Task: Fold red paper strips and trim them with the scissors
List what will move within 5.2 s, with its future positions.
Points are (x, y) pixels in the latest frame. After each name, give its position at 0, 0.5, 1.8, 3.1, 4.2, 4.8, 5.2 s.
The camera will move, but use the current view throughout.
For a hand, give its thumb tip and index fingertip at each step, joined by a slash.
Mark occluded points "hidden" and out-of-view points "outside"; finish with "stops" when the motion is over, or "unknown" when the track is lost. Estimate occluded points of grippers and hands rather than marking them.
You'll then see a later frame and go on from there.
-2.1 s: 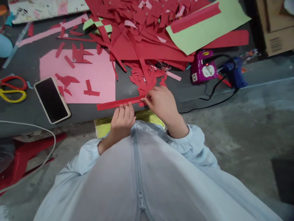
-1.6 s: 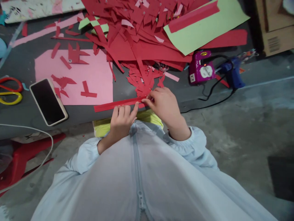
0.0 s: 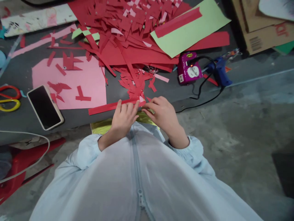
long red paper strip: (115, 106) (114, 107) (120, 90) (100, 61) (101, 55) (100, 57) (102, 57)
left hand: (136, 115)/(137, 102) (124, 116)/(125, 108) (115, 107)/(117, 101) (81, 54)/(79, 51) (84, 49)/(86, 58) (86, 53)/(91, 60) (90, 56)/(86, 56)
right hand: (143, 110)/(143, 109) (139, 110)/(138, 112) (121, 95)/(127, 100) (103, 59)/(101, 62) (92, 56)/(86, 46) (94, 58)/(91, 52) (94, 59)/(94, 63)

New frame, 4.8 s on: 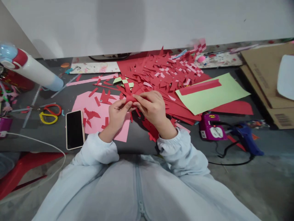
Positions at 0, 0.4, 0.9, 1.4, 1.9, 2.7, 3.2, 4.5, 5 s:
left hand: (132, 102)/(131, 104) (134, 104)/(129, 101) (129, 103)/(126, 103) (122, 97)/(119, 92) (135, 102)/(134, 101) (134, 105)/(133, 105) (136, 109)/(134, 105) (128, 101)/(121, 94) (134, 103)/(128, 109)
right hand: (134, 104)/(132, 97) (135, 106)/(132, 105) (134, 109)/(132, 96) (142, 99)/(139, 94) (143, 99)/(136, 96) (135, 105)/(132, 99) (134, 110)/(131, 108) (137, 103)/(135, 99) (138, 100)/(140, 105)

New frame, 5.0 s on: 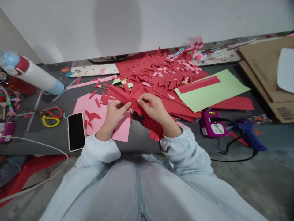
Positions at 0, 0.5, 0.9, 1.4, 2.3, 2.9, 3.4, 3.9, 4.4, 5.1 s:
long red paper strip: (134, 103) (132, 102) (133, 102) (131, 104) (129, 100) (125, 98) (124, 98) (124, 98) (121, 96) (116, 98)
left hand: (133, 103)/(128, 110) (133, 103)/(131, 105) (132, 106)/(130, 105) (132, 106)/(129, 105) (134, 104)/(131, 104) (133, 104)/(131, 104) (132, 103)/(131, 104) (132, 104)/(129, 104) (127, 100)/(124, 100) (130, 101)/(130, 104)
right hand: (137, 100)/(139, 105) (136, 102)/(133, 96) (133, 107)/(130, 99) (133, 108)/(129, 106) (137, 100)/(138, 104) (137, 101)/(134, 97) (134, 105)/(130, 99) (132, 107)/(128, 102) (134, 104)/(132, 98) (136, 102)/(133, 97)

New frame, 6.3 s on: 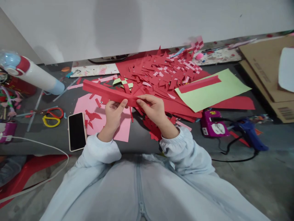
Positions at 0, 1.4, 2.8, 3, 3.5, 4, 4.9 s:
long red paper strip: (113, 95) (107, 97) (105, 101) (104, 102) (112, 102) (126, 105) (130, 121)
left hand: (128, 101)/(126, 104) (131, 102)/(128, 102) (130, 102)/(127, 103) (131, 103)/(129, 103) (115, 96)/(112, 98) (130, 102)/(128, 103) (124, 98)/(120, 100)
right hand: (136, 101)/(134, 99) (138, 99)/(136, 96) (133, 104)/(133, 105) (133, 103)/(134, 105) (137, 99)/(138, 102) (131, 108)/(132, 111) (128, 116)/(133, 120)

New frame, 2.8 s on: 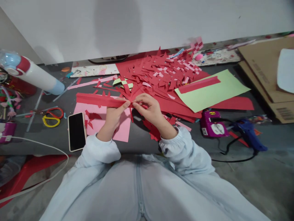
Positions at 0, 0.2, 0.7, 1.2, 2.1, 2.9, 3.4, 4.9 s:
long red paper strip: (105, 101) (104, 102) (112, 102) (126, 106) (129, 121) (121, 112) (108, 106) (119, 95)
left hand: (130, 102)/(127, 103) (131, 103)/(128, 103) (115, 96)/(112, 98) (130, 102)/(128, 104) (124, 98)/(120, 100) (111, 93)/(111, 98) (88, 89)/(92, 96) (93, 88)/(93, 91)
right hand: (133, 104)/(133, 105) (133, 103)/(134, 105) (137, 100)/(138, 103) (131, 108)/(131, 111) (128, 116)/(133, 121) (126, 119)/(128, 121) (129, 119)/(132, 122) (145, 94)/(146, 104)

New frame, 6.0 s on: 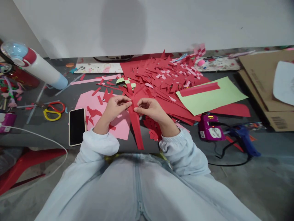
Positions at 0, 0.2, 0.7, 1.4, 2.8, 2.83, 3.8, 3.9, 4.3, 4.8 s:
long red paper strip: (136, 126) (135, 128) (138, 128) (138, 127) (140, 120) (140, 120) (137, 118) (137, 118) (136, 113) (136, 113)
right hand: (133, 110)/(137, 108) (133, 108)/(136, 106) (133, 105)/(135, 105) (134, 105)/(135, 104) (135, 102)/(137, 103) stops

